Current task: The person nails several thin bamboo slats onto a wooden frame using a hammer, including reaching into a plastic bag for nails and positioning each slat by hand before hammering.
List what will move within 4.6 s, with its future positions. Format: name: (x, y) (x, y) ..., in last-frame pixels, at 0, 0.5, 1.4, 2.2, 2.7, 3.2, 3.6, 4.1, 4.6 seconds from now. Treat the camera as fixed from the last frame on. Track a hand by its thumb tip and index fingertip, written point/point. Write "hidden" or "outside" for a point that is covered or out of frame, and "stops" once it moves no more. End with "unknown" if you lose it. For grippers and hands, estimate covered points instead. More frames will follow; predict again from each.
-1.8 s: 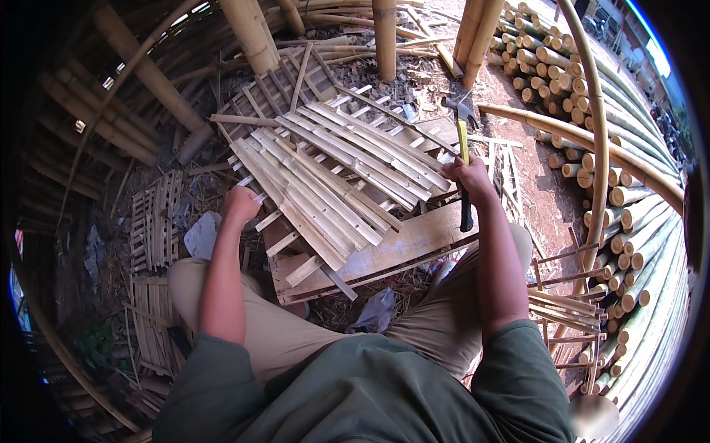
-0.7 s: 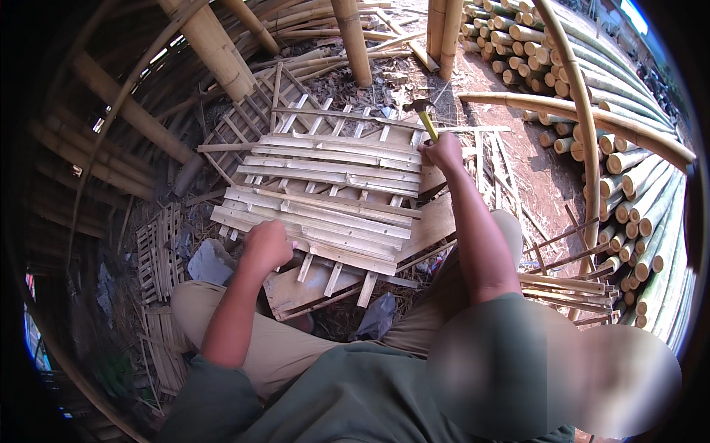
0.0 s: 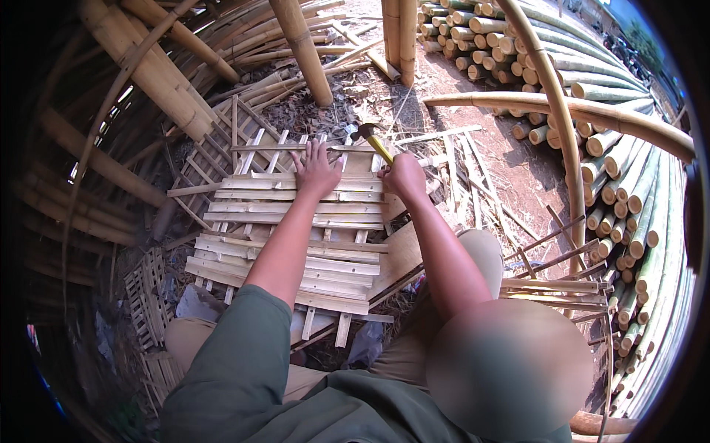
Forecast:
claw hammer with yellow and black handle: (384, 155) (412, 164) (396, 182) (401, 155) (404, 182) (405, 180) (405, 177) (413, 158) (408, 163)
left hand: (338, 160)/(321, 141) (344, 159)/(329, 138) (345, 165)/(329, 132) (343, 160)/(335, 133) unknown
right hand: (380, 175)/(394, 173) (410, 172)/(422, 187) (399, 190)/(415, 201) (401, 175)/(416, 185) (404, 189)/(419, 201) (405, 189)/(419, 199) (405, 185)/(421, 197) (395, 166)/(418, 179) (393, 171)/(411, 182)

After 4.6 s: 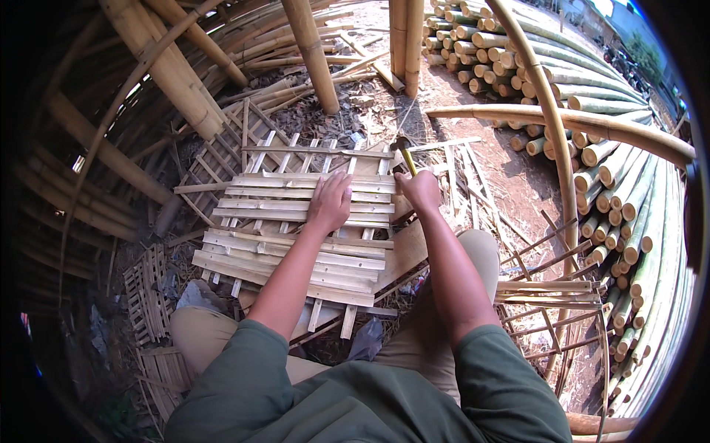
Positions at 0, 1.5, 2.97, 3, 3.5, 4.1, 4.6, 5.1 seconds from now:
claw hammer with yellow and black handle: (412, 168) (401, 211) (401, 216) (403, 211) (405, 184) (398, 152) (404, 182) (401, 175)
right hand: (398, 175)/(414, 187) (399, 223)/(407, 233) (404, 232)/(412, 234) (406, 229)/(415, 231) (404, 194)/(416, 208) (399, 166)/(410, 177) (403, 191)/(417, 204) (403, 188)/(416, 196)

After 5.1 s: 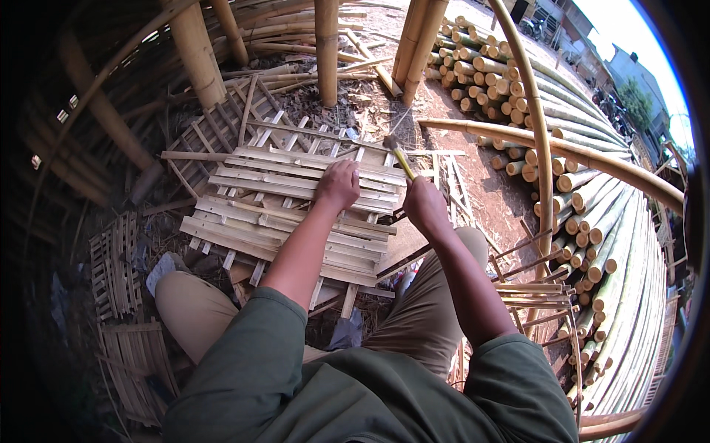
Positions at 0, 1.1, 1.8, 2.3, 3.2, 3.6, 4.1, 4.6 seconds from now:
claw hammer with yellow and black handle: (407, 171) (414, 174) (414, 113) (411, 162) (404, 175) (428, 114) (409, 183) (409, 187)
right hand: (408, 182)/(417, 190) (415, 183)/(424, 194) (415, 125)/(425, 144) (415, 172)/(425, 185) (404, 186)/(412, 201) (422, 134)/(427, 148) (407, 192)/(414, 206) (409, 198)/(416, 208)

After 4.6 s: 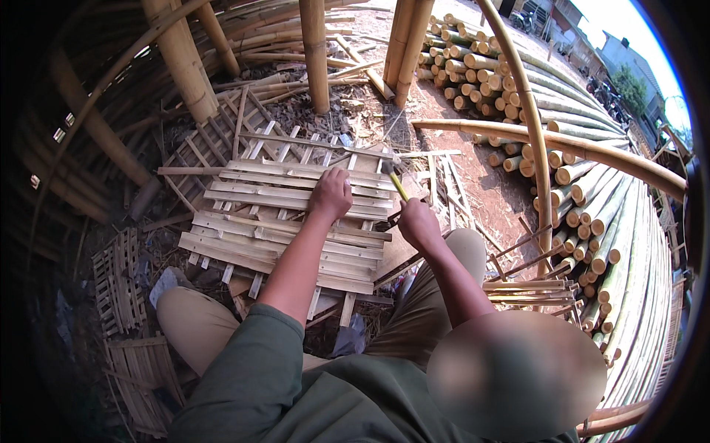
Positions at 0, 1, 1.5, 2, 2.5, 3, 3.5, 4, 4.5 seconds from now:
claw hammer with yellow and black handle: (402, 192) (405, 168) (398, 167) (348, 193) (392, 171) (410, 168) (417, 162) (419, 162) (407, 172)
bamboo slat panel: (292, 215) (293, 215) (292, 221) (291, 223) (287, 222) (289, 223) (291, 222) (294, 220) (264, 194)
left hand: (346, 183)/(347, 175) (336, 182)/(335, 167) (299, 226)/(299, 204) (259, 253)/(249, 232) (239, 271)/(225, 281) (235, 273)/(240, 290) (241, 271)/(248, 283) (231, 261)/(236, 257) (220, 258)/(208, 227)
right hand: (402, 203)/(410, 212) (389, 181)/(394, 181) (387, 175)/(395, 183) (351, 200)/(361, 198) (381, 181)/(396, 187) (390, 180)/(397, 179) (395, 173)/(403, 171) (393, 169)/(398, 170) (387, 174)/(397, 179)

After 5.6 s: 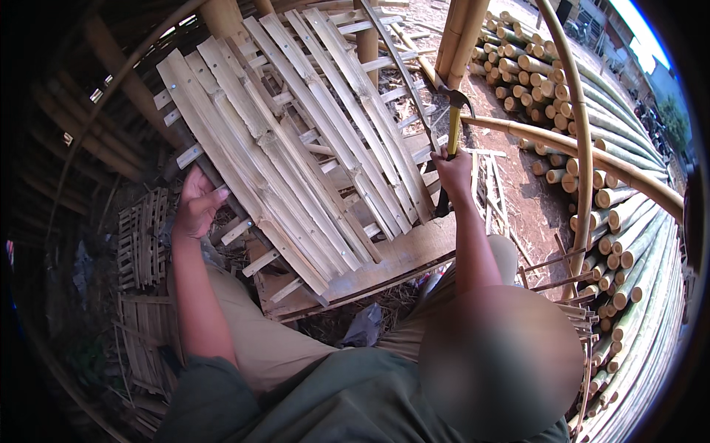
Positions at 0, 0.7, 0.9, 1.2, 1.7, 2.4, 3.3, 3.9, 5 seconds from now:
claw hammer with yellow and black handle: (453, 144) (453, 156) (449, 160) (452, 161) (450, 165) (400, 178) (403, 185) stops
bamboo slat panel: (302, 150) (331, 173) (332, 184) (335, 183) (340, 183) (332, 177) stops
left hand: (223, 192)/(220, 152) (263, 195)/(262, 185) (259, 193)/(254, 188) (282, 234)/(273, 249) (290, 233)/(281, 239) (263, 234)/(255, 206) (182, 348)/(167, 345) (183, 357)/(165, 359) (167, 371)/(170, 329)
right hand: (433, 153)/(444, 163) (440, 168)/(447, 169) (440, 171)/(445, 173) (443, 170)/(448, 174) (439, 172)/(446, 180) (404, 187)/(423, 171) (174, 343)/(163, 321) (179, 342)/(181, 319) (184, 339)/(189, 315)

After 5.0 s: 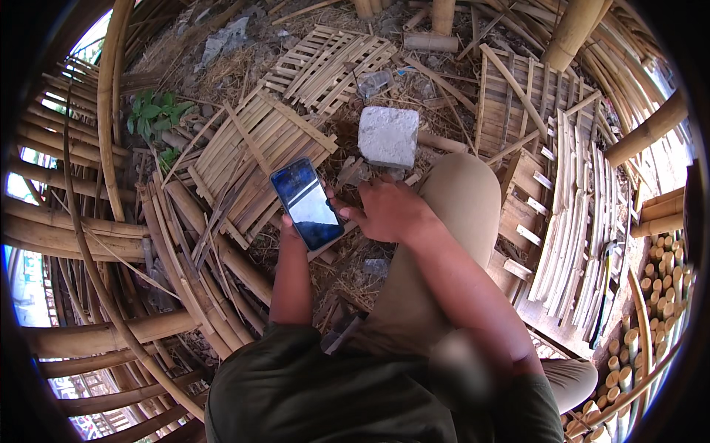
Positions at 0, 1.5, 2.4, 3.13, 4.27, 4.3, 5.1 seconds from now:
black smartphone: (307, 204) (264, 176) (424, 307) hidden hidden hidden hidden
left hand: (279, 223)/(322, 180) (273, 190)/(254, 173) (552, 333)/(578, 278) (558, 322)/(577, 307) (537, 335)/(572, 306) (537, 335)/(571, 306) unknown
right hand: (347, 213)/(370, 193) (345, 222)/(369, 212) (633, 268)/(599, 226) (528, 393)/(527, 394) (528, 340)/(530, 345) (528, 340)/(530, 345) (544, 336)/(544, 334)

